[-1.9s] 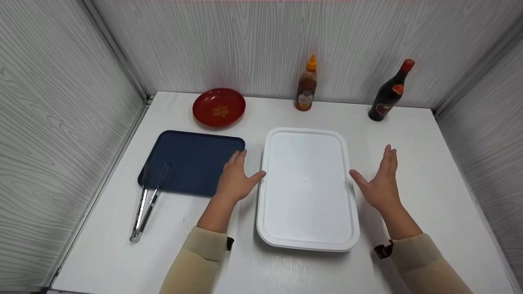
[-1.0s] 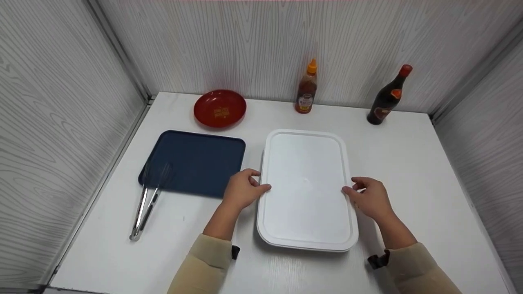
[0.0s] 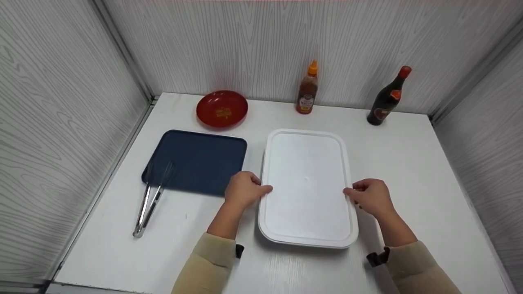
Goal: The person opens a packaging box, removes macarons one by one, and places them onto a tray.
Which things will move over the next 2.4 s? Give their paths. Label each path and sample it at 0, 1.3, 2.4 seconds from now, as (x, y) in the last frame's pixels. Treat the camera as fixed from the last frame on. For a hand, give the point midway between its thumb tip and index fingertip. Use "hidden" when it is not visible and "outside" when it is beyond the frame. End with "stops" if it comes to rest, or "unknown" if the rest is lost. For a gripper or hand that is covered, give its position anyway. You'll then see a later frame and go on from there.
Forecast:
white plastic box lid: (308, 185) (335, 177) (371, 176)
left hand: (262, 182) (288, 172) (321, 175)
right hand: (344, 185) (374, 179) (413, 177)

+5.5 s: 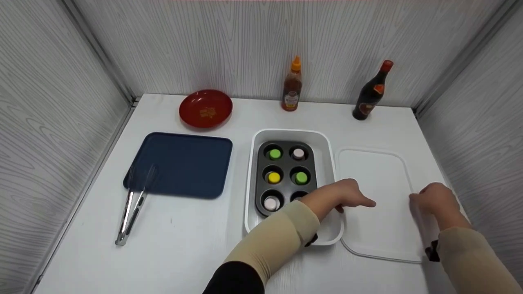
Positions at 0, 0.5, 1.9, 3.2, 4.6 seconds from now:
metal tongs: (135, 203) (135, 203) (135, 203) (134, 201) (143, 178)
left hand: (361, 198) (337, 186) (147, 181) (133, 206) (143, 183)

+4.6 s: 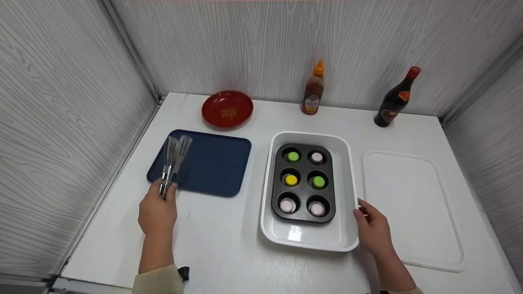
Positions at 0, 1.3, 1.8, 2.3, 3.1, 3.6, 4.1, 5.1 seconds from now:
metal tongs: (170, 171) (249, 168) (274, 181) (288, 195) (293, 205) stops
left hand: (166, 177) (231, 175) (259, 184) (276, 194) (282, 202) (282, 203) stops

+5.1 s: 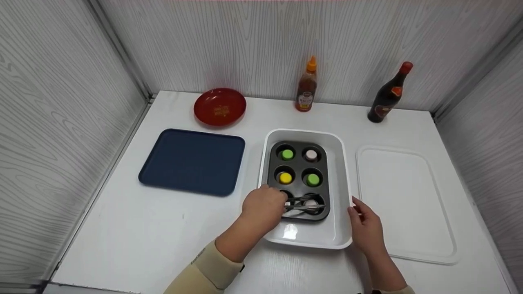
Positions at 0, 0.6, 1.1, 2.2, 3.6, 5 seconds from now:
metal tongs: (292, 203) (292, 203) (288, 196) (258, 166) (216, 150) (215, 152)
pale pink macaron: (311, 205) (311, 203) (310, 194) (280, 157) (233, 138) (231, 142)
left hand: (278, 205) (277, 204) (274, 199) (246, 169) (209, 153) (207, 156)

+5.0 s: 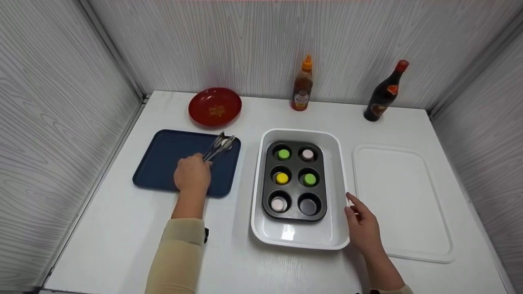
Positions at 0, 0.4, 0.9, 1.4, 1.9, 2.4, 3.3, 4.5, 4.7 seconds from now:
metal tongs: (211, 153) (211, 152) (212, 149) (227, 148) (247, 148) (268, 156) (283, 170) (289, 178) (289, 179)
left hand: (203, 157) (203, 157) (203, 155) (219, 152) (238, 152) (257, 159) (272, 172) (274, 181) (275, 180)

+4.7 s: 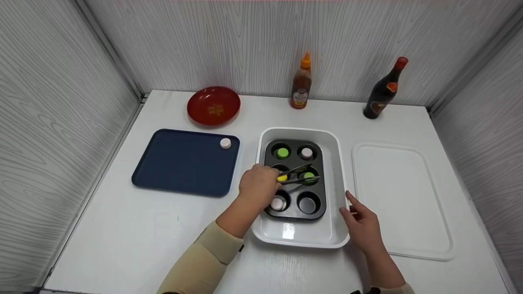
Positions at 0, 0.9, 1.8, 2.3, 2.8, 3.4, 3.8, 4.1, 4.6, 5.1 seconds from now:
metal tongs: (288, 177) (290, 177) (287, 174) (278, 165) (260, 154) (229, 141) (215, 141) (200, 144) (188, 148) (183, 149)
green macaron: (309, 176) (308, 176) (308, 170) (300, 158) (283, 143) (250, 127) (232, 128) (214, 131) (200, 135) (195, 138)
left hand: (274, 179) (276, 179) (273, 176) (266, 167) (249, 156) (220, 144) (205, 145) (191, 148) (180, 154) (175, 156)

